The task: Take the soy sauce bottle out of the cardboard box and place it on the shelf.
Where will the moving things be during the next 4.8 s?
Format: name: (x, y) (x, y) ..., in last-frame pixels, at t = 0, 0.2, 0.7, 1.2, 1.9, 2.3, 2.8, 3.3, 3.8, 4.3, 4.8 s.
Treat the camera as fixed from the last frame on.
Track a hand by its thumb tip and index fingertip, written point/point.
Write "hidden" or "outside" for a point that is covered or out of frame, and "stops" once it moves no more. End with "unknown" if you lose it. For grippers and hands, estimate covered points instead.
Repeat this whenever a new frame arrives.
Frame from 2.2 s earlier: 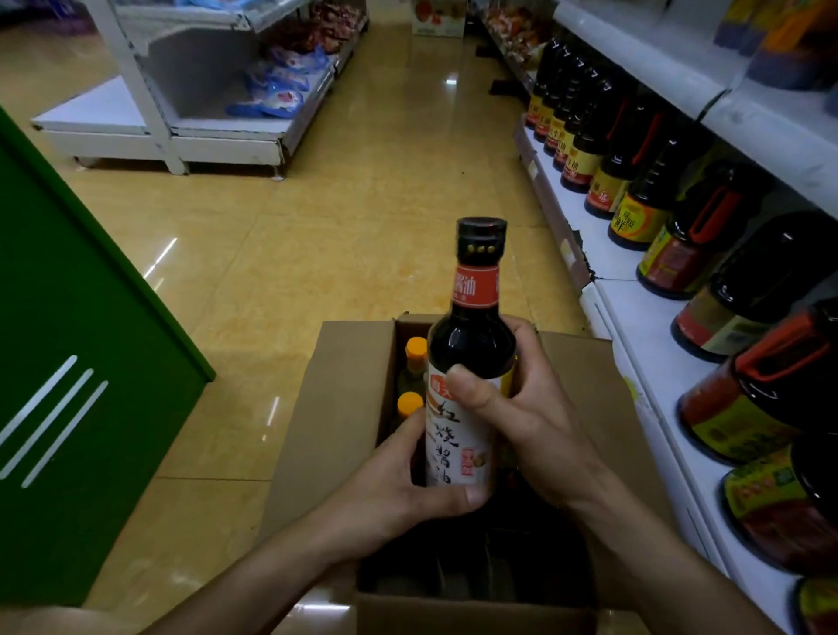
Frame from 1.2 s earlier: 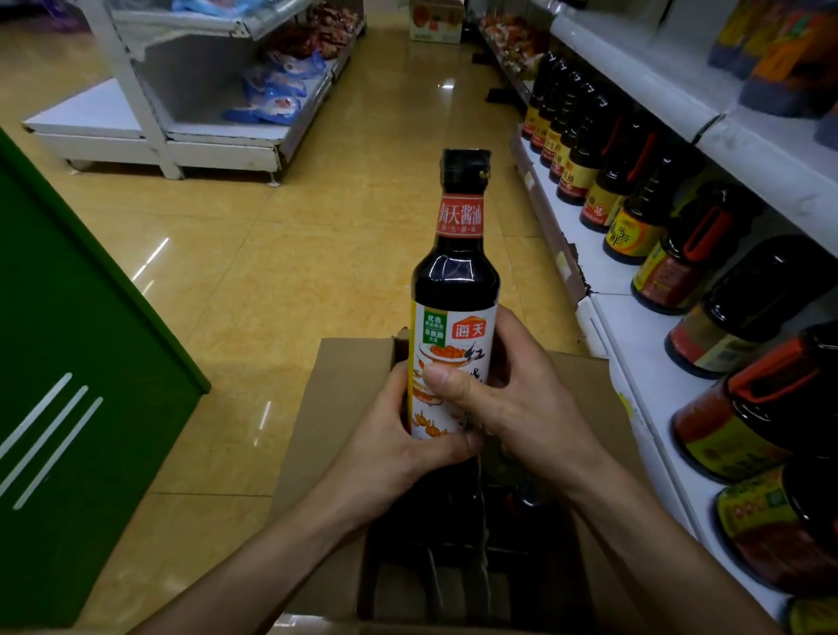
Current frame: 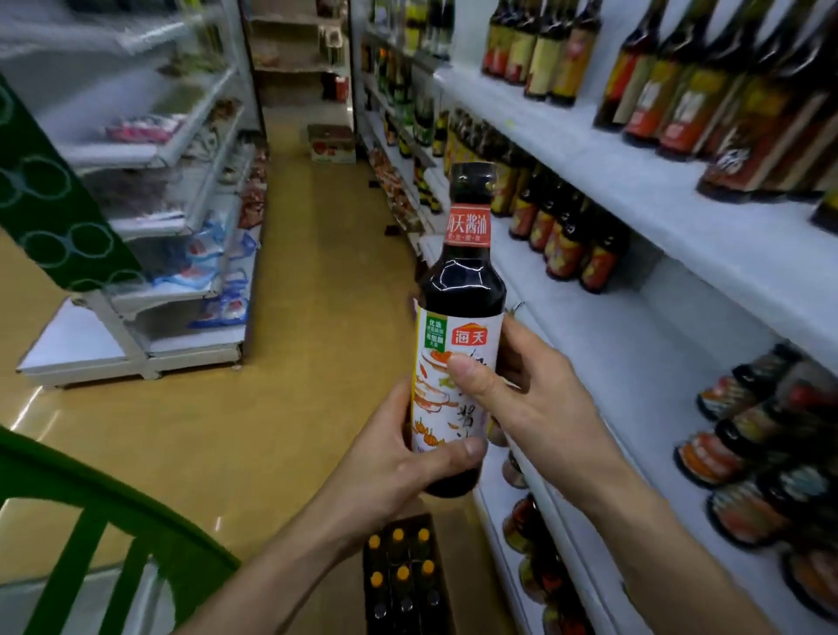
soy sauce bottle with white label: (458, 338) (555, 260) outside hidden hidden hidden hidden hidden hidden hidden hidden
left hand: (480, 450)/(460, 387) (554, 396)/(534, 333) outside outside unknown
right hand: (456, 364)/(449, 330) (553, 293)/(538, 259) outside unknown

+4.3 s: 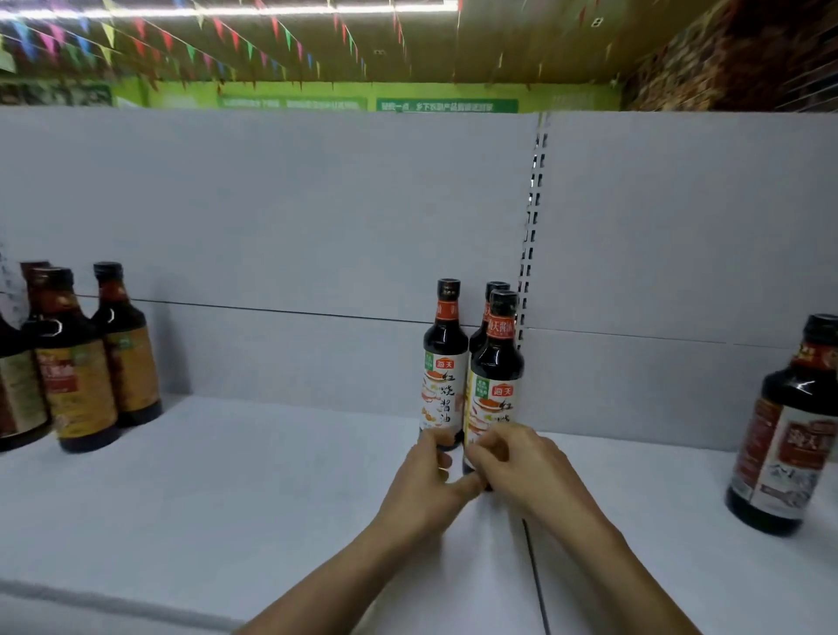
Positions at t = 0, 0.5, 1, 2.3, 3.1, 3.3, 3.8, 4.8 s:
left hand: (488, 470)/(460, 436) (247, 502)/(238, 483) unknown
right hand: (471, 446)/(474, 457) (250, 487)/(241, 491) outside outside outside outside outside outside

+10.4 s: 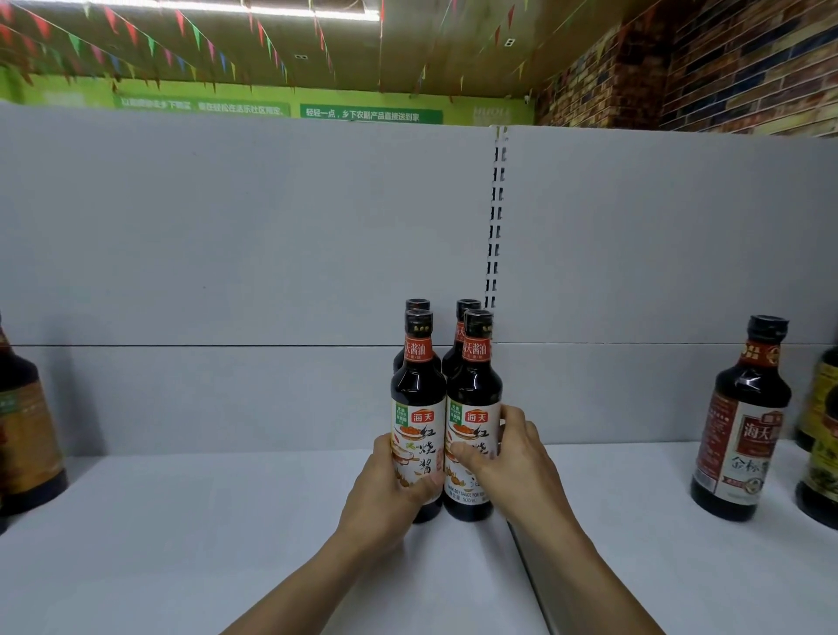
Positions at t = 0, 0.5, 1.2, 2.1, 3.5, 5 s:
left hand: (444, 470)/(416, 437) (437, 472)/(386, 427) outside unknown
right hand: (453, 443)/(488, 408) (469, 433)/(501, 413) outside unknown

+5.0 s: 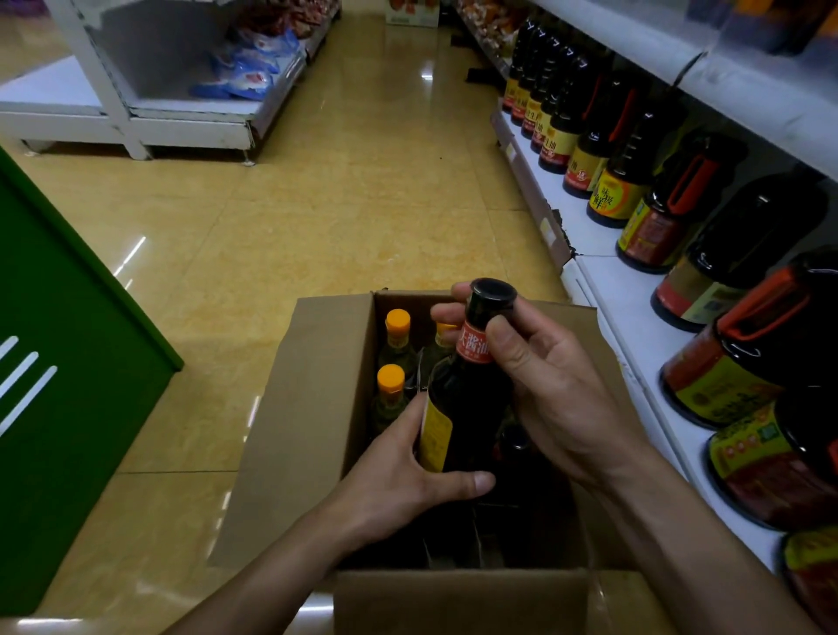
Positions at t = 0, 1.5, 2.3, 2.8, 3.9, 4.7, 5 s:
soy sauce bottle with white label: (465, 399) (460, 343) (459, 348) (475, 306) hidden hidden hidden
left hand: (486, 479)/(467, 393) (466, 448)/(450, 385) (478, 449)/(453, 386) (513, 419)/(465, 366) unknown
right hand: (487, 325)/(455, 295) (466, 345)/(466, 310) (477, 336)/(456, 320) (498, 285)/(462, 281) unknown

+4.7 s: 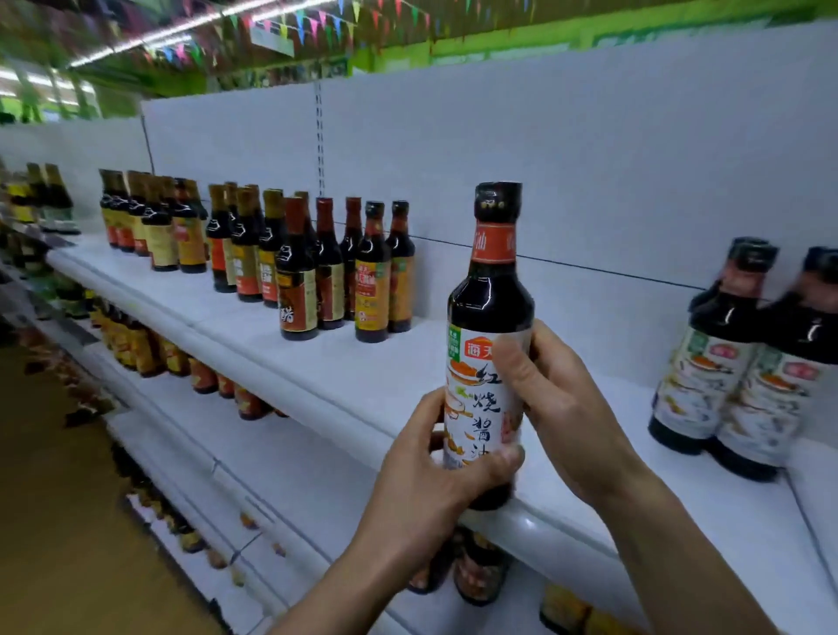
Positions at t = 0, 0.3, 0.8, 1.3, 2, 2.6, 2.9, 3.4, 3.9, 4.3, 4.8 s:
soy sauce bottle with white label: (487, 351) (617, 352) (716, 378) (791, 401) (828, 408) (834, 402) (834, 401) (834, 397) outside outside outside
left hand: (512, 456)/(488, 402) (621, 457)/(603, 407) (718, 489)/(702, 434) (809, 509)/(768, 441) outside/(795, 429) (837, 498)/(812, 436) outside/(795, 430) outside/(791, 424) outside/(784, 414) (745, 438)/(706, 404) (407, 396)/(397, 374)
right hand: (495, 340)/(471, 326) (622, 337)/(598, 328) (722, 364)/(712, 336) (789, 383)/(776, 355) (801, 406)/(812, 378) (779, 416)/(832, 385) (790, 419)/outside (789, 416)/(834, 391) (825, 418)/outside (748, 400)/(768, 370) (425, 381)/(423, 360)

